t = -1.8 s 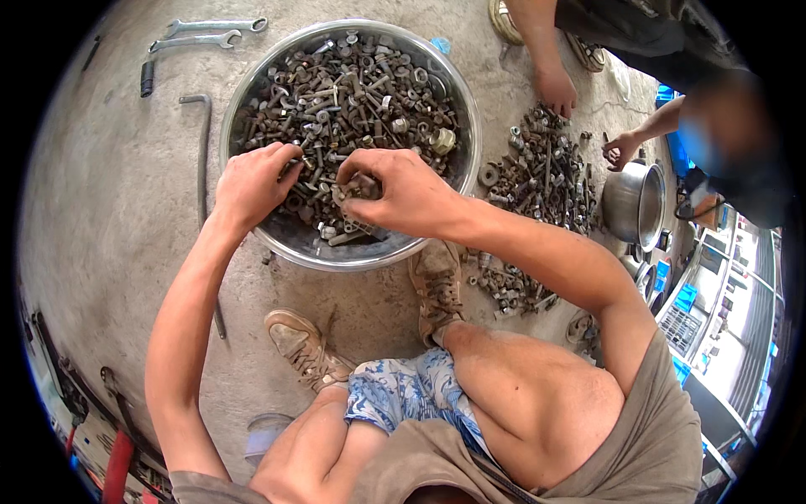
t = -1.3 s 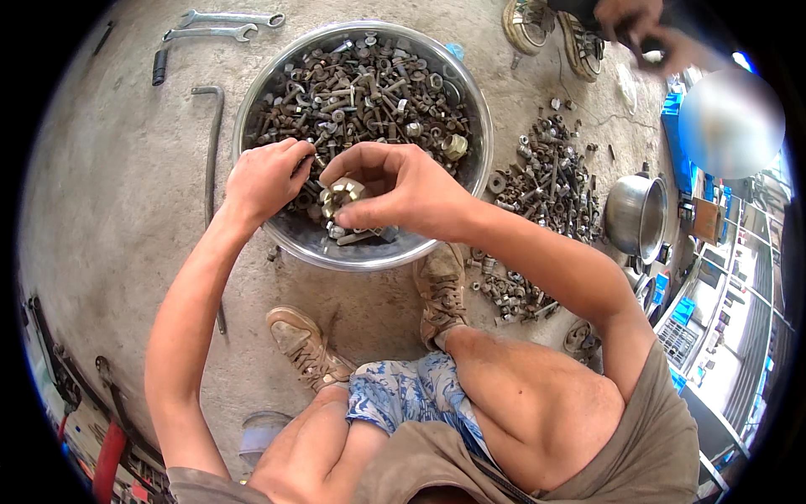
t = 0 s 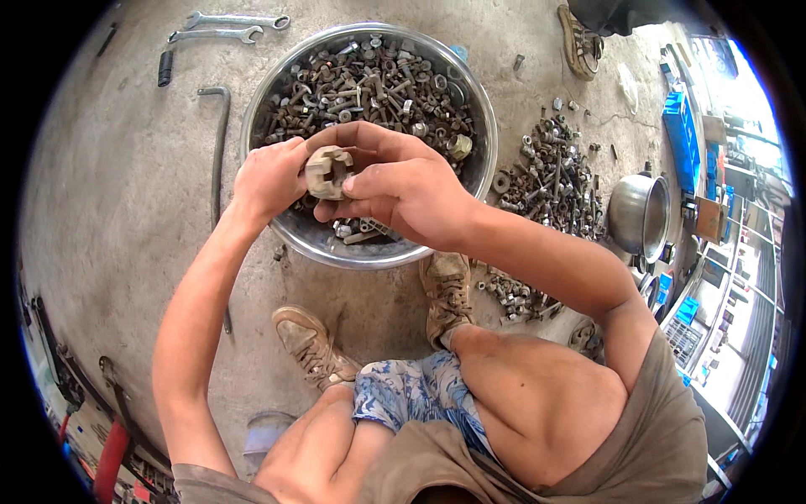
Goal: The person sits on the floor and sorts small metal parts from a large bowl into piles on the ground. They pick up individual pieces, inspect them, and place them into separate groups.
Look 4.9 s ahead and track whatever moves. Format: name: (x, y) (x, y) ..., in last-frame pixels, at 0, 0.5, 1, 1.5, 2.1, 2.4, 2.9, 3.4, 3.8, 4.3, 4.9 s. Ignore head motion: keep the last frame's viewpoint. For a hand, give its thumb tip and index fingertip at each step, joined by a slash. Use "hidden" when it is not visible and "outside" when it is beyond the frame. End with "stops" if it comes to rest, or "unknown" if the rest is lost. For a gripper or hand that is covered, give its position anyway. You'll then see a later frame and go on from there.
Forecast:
large slotted castle nut: (329, 173) (323, 172) (358, 141) (328, 188) (326, 229) (327, 227) (342, 214) (346, 198) (320, 174) (307, 179) (307, 159)
left hand: (311, 168)/(308, 158) (319, 173)/(320, 152) (314, 147)/(315, 110) (340, 178)/(336, 144) (367, 214)/(365, 166) (350, 215)/(366, 164) (376, 206)/(368, 167) (345, 204)/(350, 181) (330, 176)/(311, 173) (321, 179)/(306, 171) (296, 162)/(312, 138)
right hand: (347, 182)/(313, 144) (356, 176)/(288, 144) (387, 123)/(322, 119) (332, 198)/(328, 176) (354, 242)/(309, 206) (355, 244)/(308, 206) (351, 253)/(345, 193) (346, 201)/(356, 231) (415, 129)/(420, 116) (434, 107)/(432, 88) (389, 137)/(389, 114)

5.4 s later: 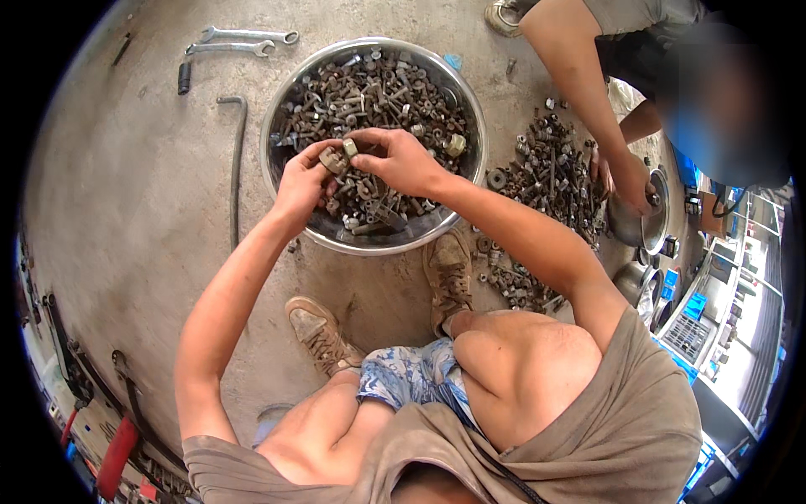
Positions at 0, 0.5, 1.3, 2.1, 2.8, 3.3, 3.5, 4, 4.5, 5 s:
large slotted castle nut: (332, 160) (326, 178) (330, 176) (326, 182) (313, 178) (318, 181) (316, 186) (325, 211) (330, 221) (336, 219)
small shiny nuts: hidden (332, 214) (338, 217) (326, 209) (318, 204) (334, 202) (337, 203) (346, 208) (355, 212) (354, 208)
smaller castle nut: (350, 149) (334, 171) (341, 166) (348, 179) (336, 173) (368, 161) (486, 98) hidden hidden hidden
round metal bushing with narrow hole: hidden hidden hidden hidden hidden hidden hidden hidden (564, 146) (526, 116)
left hand: (335, 162)/(344, 146) (320, 156)/(350, 160) (328, 154)/(352, 143) (325, 166)/(338, 162) (309, 153)/(325, 149) (318, 158)/(327, 157) (322, 162)/(324, 159) (335, 212)/(342, 189) (341, 221)/(349, 196) (351, 215)/(358, 193)
right hand: (354, 162)/(348, 142) (343, 184)/(329, 157) (350, 179)/(337, 151) (345, 190)/(338, 168) (336, 210)/(344, 178) (364, 172)/(369, 156) (477, 97)/(477, 90) (556, 147)/(564, 145) (562, 151)/(564, 136) (525, 127)/(520, 97)

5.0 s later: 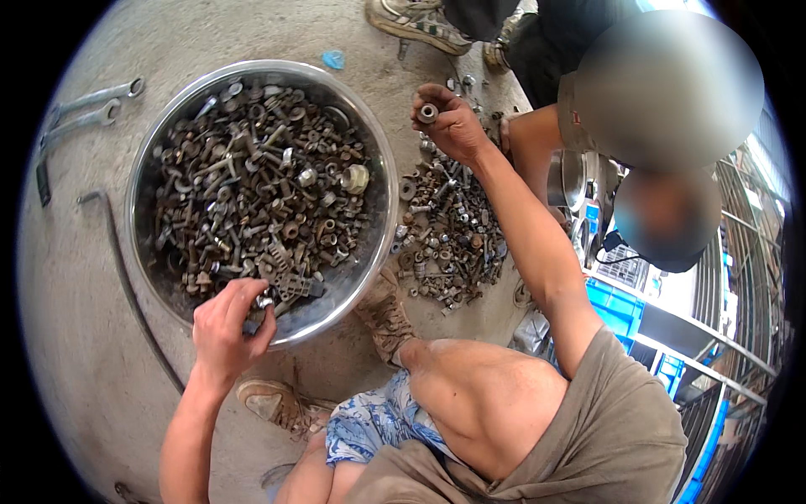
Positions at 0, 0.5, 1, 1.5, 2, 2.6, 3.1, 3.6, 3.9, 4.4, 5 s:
large slotted castle nut: (251, 323) (247, 317) (248, 319) (288, 326) (276, 325) (254, 327) (236, 335) (246, 334) (247, 332) (249, 329) (254, 329)
small shiny nuts: (263, 301) (269, 306) (264, 305) (298, 321) (284, 318) hidden hidden hidden hidden (256, 322) (261, 319)
round metal bushing with narrow hole: (428, 113) (362, 141) (412, 149) (463, 266) hidden hidden hidden hidden hidden hidden hidden
left hand: (263, 307)/(261, 285) (259, 301)/(260, 278) (261, 308)/(262, 293) (312, 320)/(311, 310) (293, 317)/(292, 307) (263, 316)/(262, 305) (246, 322)/(248, 308) (254, 317)/(256, 306) (258, 317)/(259, 304) stops
right hand: (429, 127)/(418, 91) (376, 154)/(343, 115) (424, 158)/(399, 135) (462, 267)/(454, 271) (457, 281)/(462, 276) (473, 217)/(474, 213) (460, 218)/(461, 206) (466, 236)/(459, 226) (456, 238)/(449, 226) (446, 261)/(442, 250) (455, 249)/(456, 241)

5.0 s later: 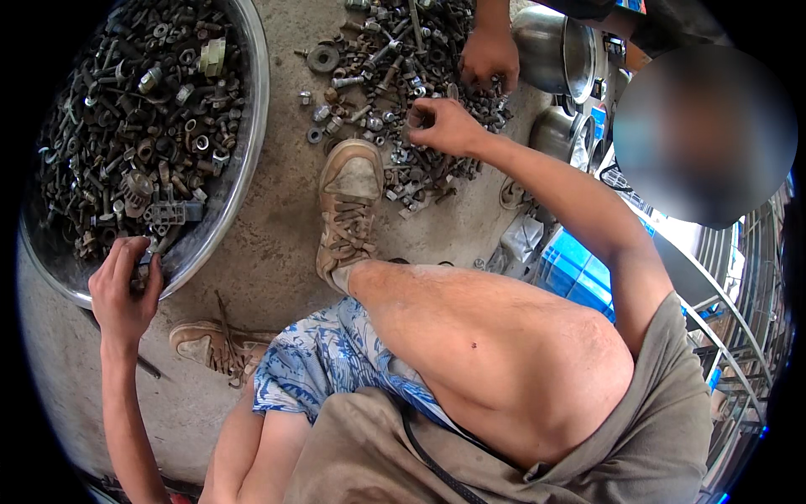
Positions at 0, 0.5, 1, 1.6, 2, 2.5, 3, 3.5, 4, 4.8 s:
large slotted castle nut: (139, 280) (138, 281) (139, 276) (140, 276) (141, 277) (142, 278) (141, 278) (143, 277) (139, 262) (139, 261)
small shiny nuts: (145, 265) (144, 264) (145, 259) (146, 260) (146, 261) (147, 261) (146, 261) (148, 261) (148, 245) (148, 244)
dull wide metal sleeve nut: (419, 118) (393, 116) (387, 112) (377, 116) (344, 109) (340, 96) (304, 86) (302, 78) (295, 82) (315, 95)
right hand: (409, 134)/(414, 124) (380, 92)/(381, 106) (378, 132)/(382, 124) (379, 136)/(376, 107) (354, 130)/(347, 103) (345, 109)/(337, 80) (311, 99)/(300, 72) (309, 88)/(300, 61) (311, 98)/(292, 73) (335, 116)/(310, 93)

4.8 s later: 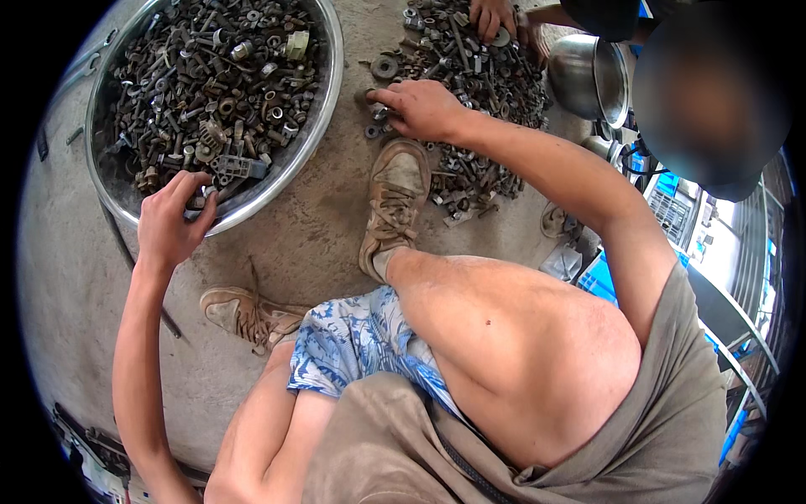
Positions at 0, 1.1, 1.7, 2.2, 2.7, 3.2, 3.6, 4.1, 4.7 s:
dull wide metal sleeve nut: (375, 98) (369, 89) (368, 85) (403, 89) (371, 127) (368, 111) (364, 106) (353, 131) hidden
right hand: (392, 119)/(371, 96) (381, 115)/(366, 79) (388, 105)/(379, 75) (405, 108)/(404, 82) (382, 144)/(368, 116) (369, 130)/(367, 97) (370, 105)/(359, 107) (358, 142)/(354, 116) (341, 138)/(337, 120)

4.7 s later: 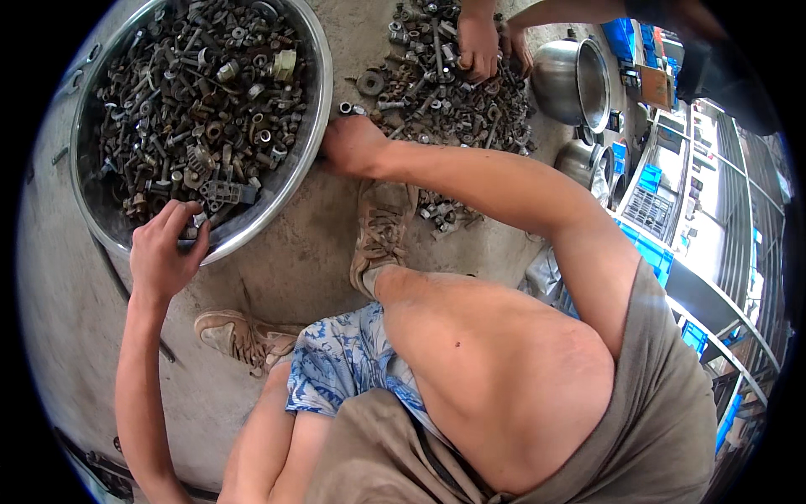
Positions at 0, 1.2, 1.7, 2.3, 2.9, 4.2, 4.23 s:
chrome cap nut: hidden (397, 35) (397, 35) (396, 33) (371, 52) (386, 79) (386, 79)
right hand: (327, 156)/(323, 138) (358, 161)/(345, 134) (375, 102)/(390, 79) (393, 44)/(398, 28) (371, 42)/(365, 45) (425, 64)/(421, 48) (427, 66)/(421, 49)

